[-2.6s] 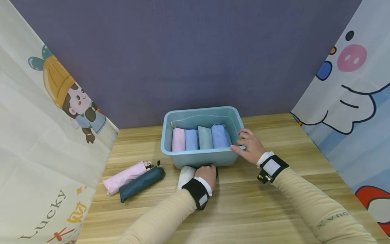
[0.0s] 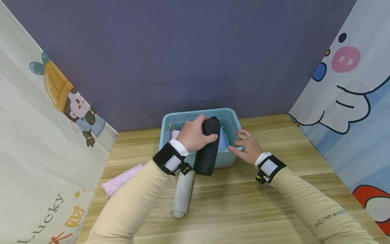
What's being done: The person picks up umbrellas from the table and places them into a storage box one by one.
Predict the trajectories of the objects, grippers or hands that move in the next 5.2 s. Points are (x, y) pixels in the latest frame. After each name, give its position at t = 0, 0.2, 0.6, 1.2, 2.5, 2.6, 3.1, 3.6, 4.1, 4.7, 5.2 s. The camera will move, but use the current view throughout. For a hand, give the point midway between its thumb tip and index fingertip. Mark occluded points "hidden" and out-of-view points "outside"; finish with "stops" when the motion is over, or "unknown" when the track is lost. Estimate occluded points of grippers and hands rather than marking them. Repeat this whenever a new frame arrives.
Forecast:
black folded umbrella: (208, 148) (208, 136) (211, 116) (217, 121) (229, 132) (228, 132) (228, 135) stops
left hand: (215, 127) (212, 116) (210, 98) (216, 104) (229, 119) (229, 119) (230, 125) (229, 131) (226, 134) stops

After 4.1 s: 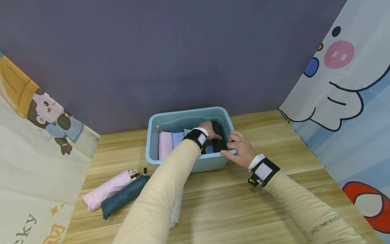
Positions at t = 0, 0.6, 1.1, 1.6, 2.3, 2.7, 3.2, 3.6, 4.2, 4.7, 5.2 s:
left hand: (218, 135) (218, 134) (217, 133) (212, 126) (194, 123) (184, 142) (177, 175) (172, 187) (173, 193) (177, 193) (178, 192)

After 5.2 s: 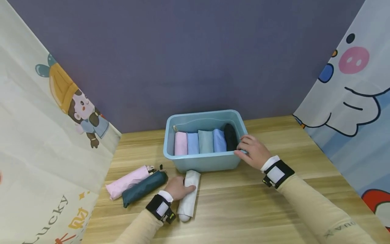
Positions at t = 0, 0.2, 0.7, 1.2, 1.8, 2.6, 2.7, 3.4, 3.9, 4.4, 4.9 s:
white folded umbrella: (189, 195) (189, 195) (190, 197) (190, 196) (195, 191) (203, 147) (205, 141) (210, 116) (215, 125) (219, 131) (221, 136)
left hand: (192, 188) (192, 186) (193, 186) (194, 185) (199, 177) (205, 134) (207, 128) (208, 107) (214, 117) (218, 122) (221, 129)

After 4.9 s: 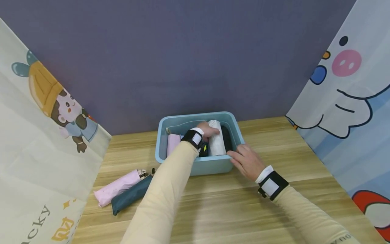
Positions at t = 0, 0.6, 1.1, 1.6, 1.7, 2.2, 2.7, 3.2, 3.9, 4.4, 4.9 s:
white folded umbrella: (216, 139) (223, 139) (224, 140) (226, 143) (217, 154) stops
light blue storage box: (200, 144) (200, 144) (200, 144) (200, 144) (200, 144) (200, 144) (200, 144) (201, 145) (202, 147) (204, 155) (205, 162)
left hand: (216, 131) (218, 135) (218, 135) (212, 129) (210, 127) (185, 118) (158, 121) (159, 134) (160, 137) (160, 145) (159, 154)
right hand: (231, 157) (232, 158) (232, 157) (231, 156) (231, 155) (237, 135) (242, 122) (238, 126) unknown

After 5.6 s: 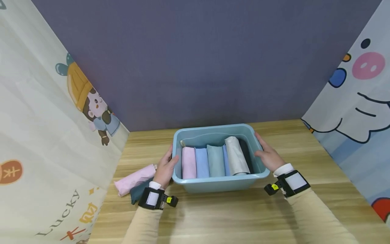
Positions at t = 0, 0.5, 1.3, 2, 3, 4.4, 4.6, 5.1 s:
dark green folded umbrella: (140, 190) (140, 190) (140, 190) (163, 180) (138, 188) (150, 179) (149, 179) (150, 174)
left hand: (176, 150) (176, 150) (165, 155) (171, 178) (171, 180) (158, 166) (156, 165) (149, 158)
right hand: (259, 142) (258, 142) (255, 152) (252, 164) stops

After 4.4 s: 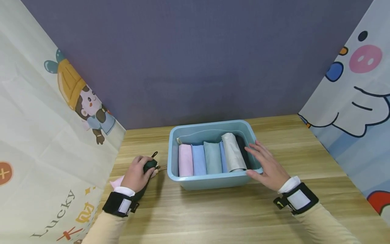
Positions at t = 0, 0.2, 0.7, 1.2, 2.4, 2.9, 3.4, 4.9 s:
dark green folded umbrella: (145, 178) (144, 179) (143, 174) (141, 166) (176, 139) (198, 135) (209, 140) (222, 153)
left hand: (154, 165) (151, 164) (144, 157) (141, 143) (183, 109) (203, 110) (210, 115) (222, 137)

